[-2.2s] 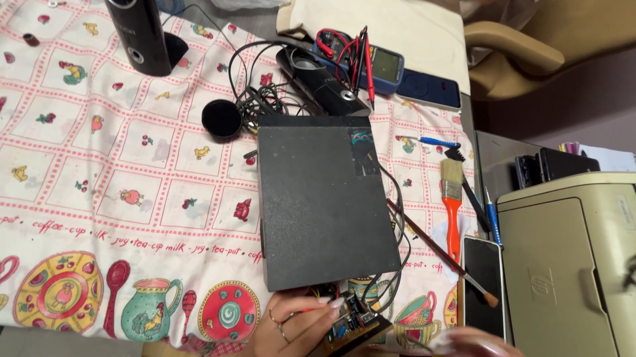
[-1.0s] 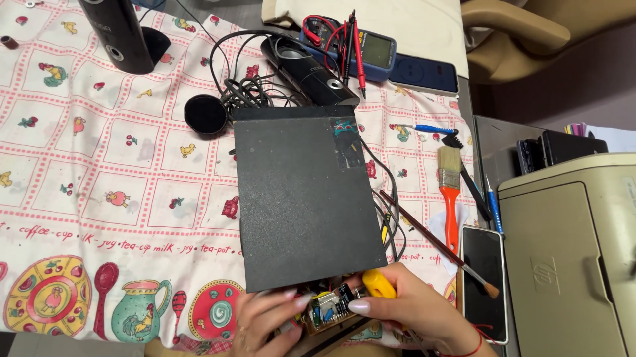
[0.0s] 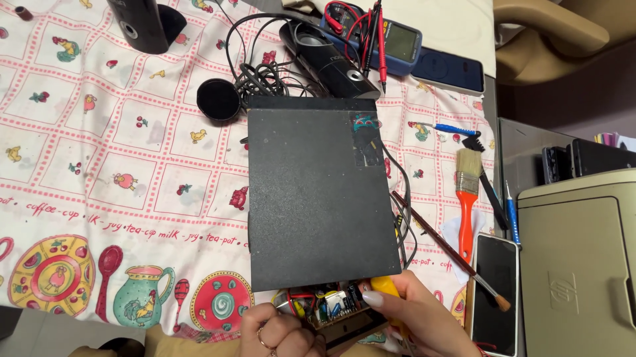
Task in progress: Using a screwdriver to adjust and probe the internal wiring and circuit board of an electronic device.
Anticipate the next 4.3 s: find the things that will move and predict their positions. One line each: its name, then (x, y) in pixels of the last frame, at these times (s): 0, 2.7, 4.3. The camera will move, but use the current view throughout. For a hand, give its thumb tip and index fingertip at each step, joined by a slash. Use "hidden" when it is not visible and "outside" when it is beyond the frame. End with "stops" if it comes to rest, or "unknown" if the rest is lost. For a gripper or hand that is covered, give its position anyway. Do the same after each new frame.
black panel with circuit board: (341, 311) (339, 328) (339, 327)
left hand: (270, 308)/(274, 333) (304, 347)/(289, 339) (317, 356)/outside
right hand: (366, 292)/(366, 288) (362, 327)/(339, 300) (358, 321)/(339, 299)

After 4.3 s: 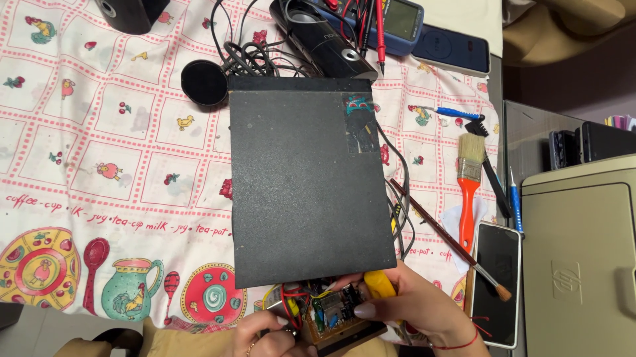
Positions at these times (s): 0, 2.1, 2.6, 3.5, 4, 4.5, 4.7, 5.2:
yellow-handled screwdriver: (382, 288) (382, 293) (383, 294) (387, 298) (386, 302) (390, 303) (400, 305) (413, 313)
black panel with circuit board: (336, 317) (337, 321) (340, 323) (346, 322) (344, 327) (347, 328) (351, 326) (354, 323)
black subwoofer box: (309, 180) (309, 180) (309, 180) (318, 182) (314, 189) (314, 191) (317, 190) (320, 187)
right hand: (356, 312)/(336, 289) (355, 329)/(333, 298) (361, 334)/(335, 302) (381, 283)/(346, 295) (366, 299)/(351, 291) (364, 304)/(363, 302) (377, 315)/(360, 291) (391, 339)/(361, 294)

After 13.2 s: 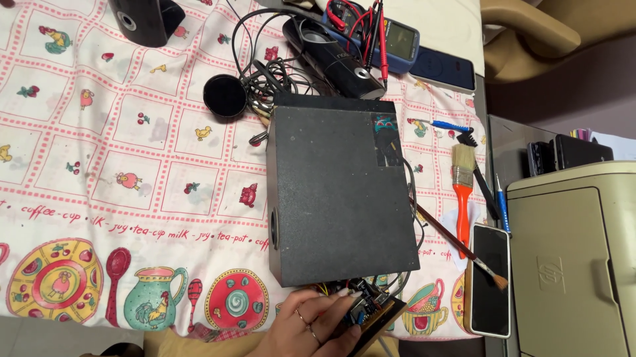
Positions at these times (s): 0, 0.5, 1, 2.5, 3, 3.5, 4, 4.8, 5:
yellow-handled screwdriver: hidden hidden (415, 354) (479, 279) (491, 292) (444, 351) (411, 344) (412, 350) (406, 348)
black panel with circuit board: (370, 317) (325, 306) (313, 301) (308, 307) (308, 306) (311, 307) (314, 310) stops
left hand: (355, 332)/(360, 323) (330, 310)/(328, 289) (316, 299)/(307, 291) (314, 305)/(304, 293) (314, 304)/(304, 293) (312, 294)/(300, 301) (310, 291)/(300, 301) (316, 292)/(306, 308) (315, 291)/(312, 294)

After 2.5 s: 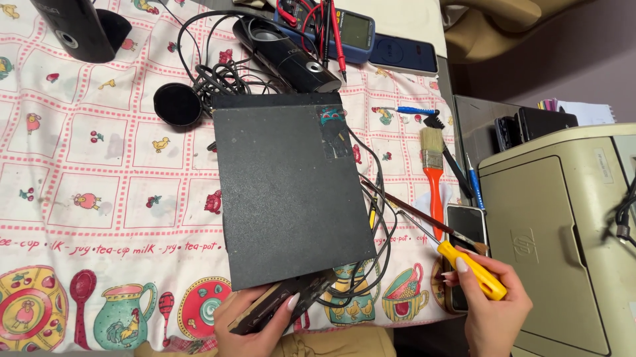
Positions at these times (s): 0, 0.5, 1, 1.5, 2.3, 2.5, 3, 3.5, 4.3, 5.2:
yellow-handled screwdriver: (452, 254) (464, 266) (427, 329) (392, 326) (393, 332) (387, 330) (386, 329) (382, 338) (390, 330) (382, 317)
left hand: (290, 299)/(280, 289) (291, 298)/(280, 288) (288, 289)/(278, 297) (284, 285)/(276, 297) (290, 286)/(282, 303) (290, 286)/(288, 289) (291, 285)/(288, 288) (291, 285)/(289, 282) (293, 286)/(287, 296) (290, 281)/(285, 266)
right hand: (462, 263)/(469, 258) (481, 279)/(488, 273) outside/(458, 333) (411, 345)/(419, 335) outside/(420, 341) outside/(416, 341) outside/(414, 340) outside/(404, 344) (412, 347)/(416, 333) (405, 328)/(405, 316)

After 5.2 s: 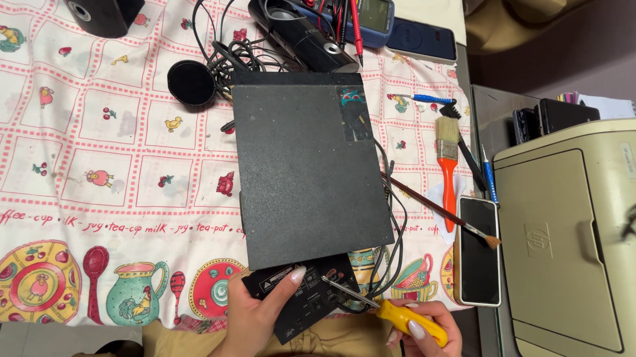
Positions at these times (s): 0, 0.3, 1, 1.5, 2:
left hand: (299, 271)/(293, 255) (298, 272)/(294, 260) (298, 271)/(296, 260) (299, 272)/(298, 269) (299, 271)/(297, 266)
right hand: (411, 322)/(411, 310) (413, 325)/(415, 316) (409, 340)/(415, 328) (411, 339)/(415, 326) (417, 333)/(420, 324)

